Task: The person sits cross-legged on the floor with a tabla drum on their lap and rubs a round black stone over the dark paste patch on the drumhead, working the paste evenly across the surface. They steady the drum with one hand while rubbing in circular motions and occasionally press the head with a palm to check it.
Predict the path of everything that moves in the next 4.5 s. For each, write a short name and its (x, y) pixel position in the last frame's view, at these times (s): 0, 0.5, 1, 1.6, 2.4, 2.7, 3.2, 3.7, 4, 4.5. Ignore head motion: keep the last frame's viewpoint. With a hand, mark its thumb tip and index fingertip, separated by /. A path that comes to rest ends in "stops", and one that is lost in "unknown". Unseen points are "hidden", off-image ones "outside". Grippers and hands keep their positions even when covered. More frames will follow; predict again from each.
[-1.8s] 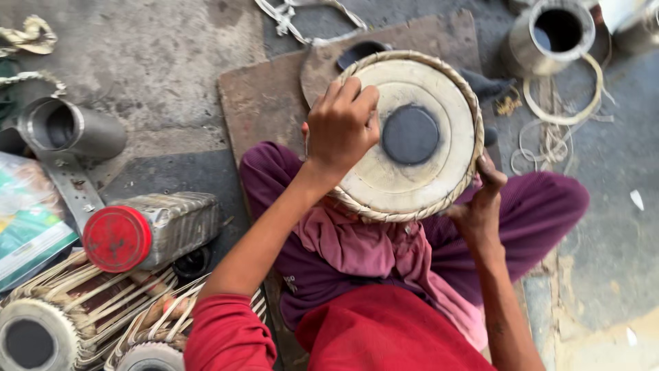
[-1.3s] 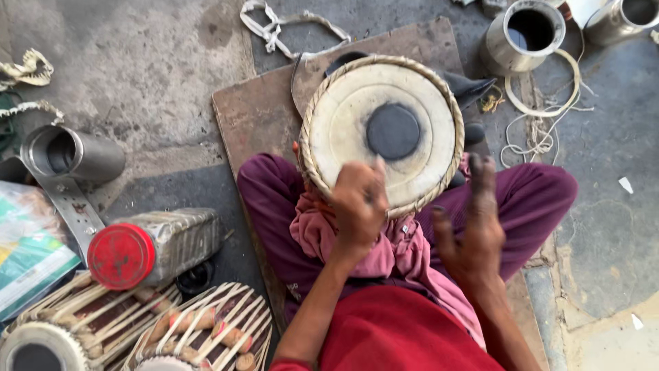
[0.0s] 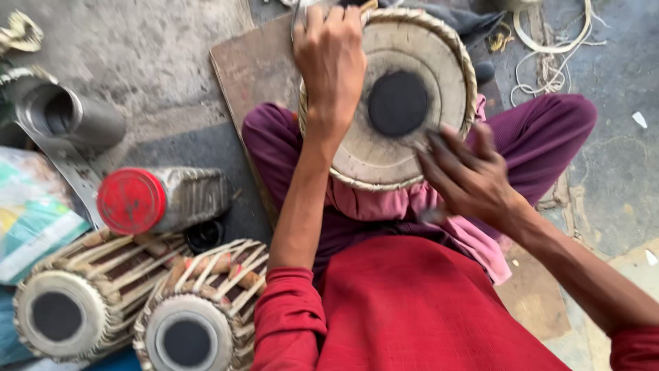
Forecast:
tabla drum with cream head and black patch: (389, 101) (387, 96) (394, 91) (393, 61) (391, 68) (391, 68) (411, 62) (421, 49) (420, 47) (433, 43)
round black polishing stone: hidden hidden hidden hidden (378, 29) (403, 53) (405, 52) outside outside (427, 41)
left hand: (354, 17)/(354, 10) (354, 16)/(351, 14) (363, 13)/(359, 12) outside (373, 46)/(342, 14) (312, 88)/(302, 72) (381, 88)/(350, 65) (411, 71)/(380, 48) (405, 64)/(385, 39) (427, 53)/(398, 23)
right hand: (417, 200)/(421, 145) (409, 184)/(411, 136) (414, 168)/(413, 123) (482, 23)/outside (391, 40)/(385, 18) (413, 21)/outside outside outside outside outside

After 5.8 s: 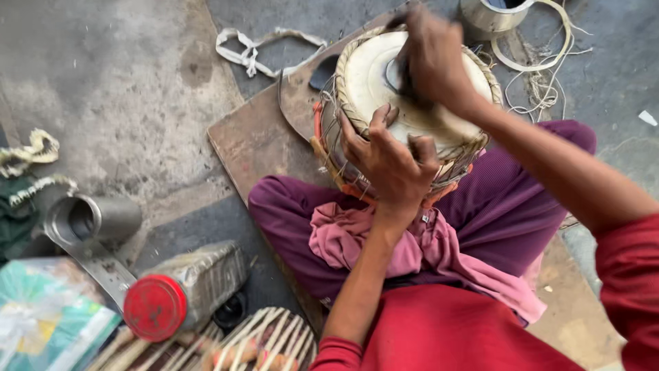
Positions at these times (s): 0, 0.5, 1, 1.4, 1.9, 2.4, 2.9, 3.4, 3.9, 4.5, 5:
tabla drum with cream head and black patch: (414, 111) (415, 108) (423, 111) (438, 112) (433, 113) (428, 115) (429, 110) (414, 114) (426, 105) (425, 108) (409, 125)
round black polishing stone: (407, 80) (423, 79) (438, 79) (471, 41) hidden hidden hidden hidden hidden hidden hidden
left hand: (413, 138)/(383, 112) (417, 134)/(393, 110) (434, 133)/(409, 115) (452, 144)/(435, 133) (450, 147)/(428, 140) (448, 146)/(432, 136) (434, 162)/(419, 160) (438, 151)/(411, 151) (443, 152)/(405, 157) (440, 155)/(410, 156) (422, 185)/(394, 188)

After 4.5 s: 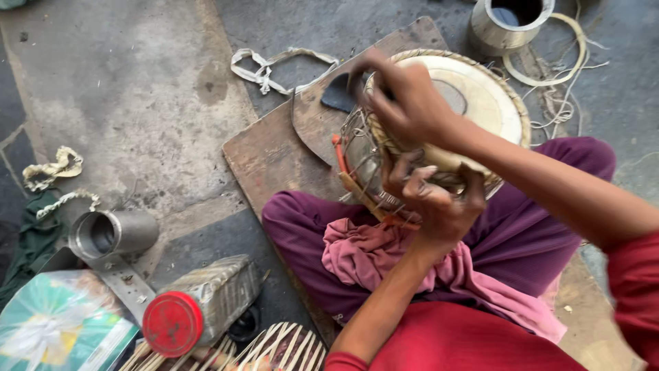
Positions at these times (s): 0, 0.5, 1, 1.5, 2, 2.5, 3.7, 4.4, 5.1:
tabla drum with cream head and black patch: (441, 129) (424, 145) (417, 151) (403, 169) (404, 169) (394, 168) (365, 153) (364, 157) (364, 150)
round black polishing stone: hidden hidden hidden hidden (401, 198) (340, 95) hidden hidden hidden
left hand: (457, 174)/(426, 176) (438, 203)/(410, 207) (398, 222)/(367, 223) (399, 211)/(368, 201) (416, 181)/(405, 176) (357, 89)/(352, 92) (381, 84)/(376, 93) (354, 91)/(356, 91) (380, 77)/(372, 78)
right hand: (380, 76)/(380, 76) (384, 70)/(384, 67) (359, 171)/(353, 163) (409, 85)/(399, 87) (489, 163)/(493, 145) (466, 177)/(475, 152) (441, 153)/(436, 137) (436, 158)/(433, 140) (436, 140)/(427, 125)

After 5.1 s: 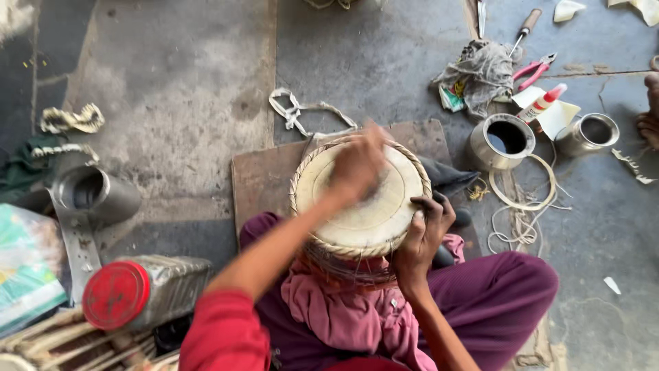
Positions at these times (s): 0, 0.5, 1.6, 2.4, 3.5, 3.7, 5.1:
tabla drum with cream head and black patch: (360, 200) (354, 196) (356, 207) (347, 205) (356, 207) (365, 217) (374, 229)
left hand: (393, 149)/(386, 148) (381, 159)/(375, 136) (386, 180)/(383, 185) (358, 152)/(352, 166) (379, 154)/(372, 154) (366, 142)/(359, 146) (366, 157)/(362, 161)
right hand: (422, 215)/(419, 201) (418, 211)/(410, 199) (419, 229)/(412, 216) (402, 225)/(398, 211) (410, 230)/(410, 214) (417, 242)/(413, 227) (429, 271)/(425, 262)

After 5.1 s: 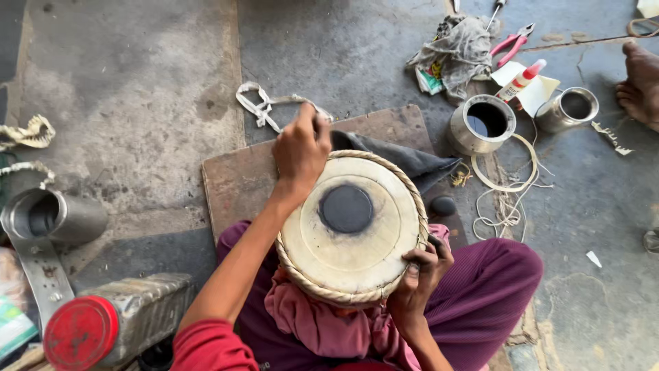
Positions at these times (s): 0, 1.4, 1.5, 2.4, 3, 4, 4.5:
tabla drum with cream head and black patch: (351, 226) (337, 220) (339, 218) (333, 207) (340, 218) (337, 217) (344, 209)
left hand: (338, 149)/(334, 154) (369, 186)/(364, 190) (335, 143)/(333, 148) (365, 165)/(359, 145) (328, 131)/(324, 135) (338, 129)/(330, 136) (352, 130)/(342, 136)
right hand: (411, 263)/(407, 252) (397, 249)/(398, 231) (397, 243)/(395, 228) (395, 237)/(395, 221) (400, 239)/(394, 226) (397, 242)/(394, 227) (409, 232)/(405, 218)

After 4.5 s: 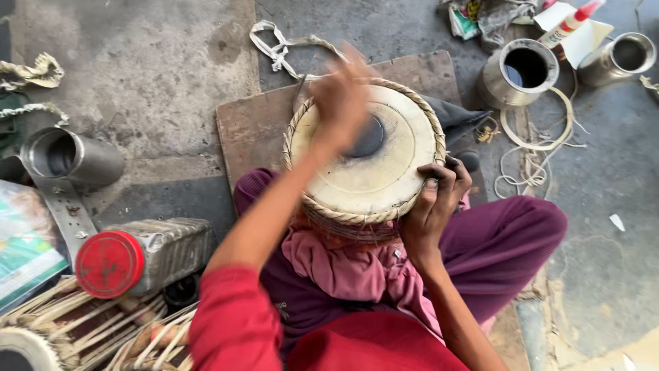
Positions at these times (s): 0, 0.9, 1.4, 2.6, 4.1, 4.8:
tabla drum with cream head and black patch: (364, 157) (363, 153) (371, 161) (371, 143) (377, 177) (378, 177)
round black polishing stone: hidden hidden hidden hidden (445, 194) (452, 225)
left hand: (378, 69)/(366, 76) (350, 75)/(335, 80) (401, 145)/(384, 137) (436, 89)/(415, 80) (332, 197)/(320, 180) (434, 258)/(417, 236)
right hand: (430, 182)/(426, 169) (428, 174)/(423, 165) (448, 182)/(437, 172) (447, 162)/(440, 161) (421, 177)/(441, 160) (529, 180)/(486, 176)

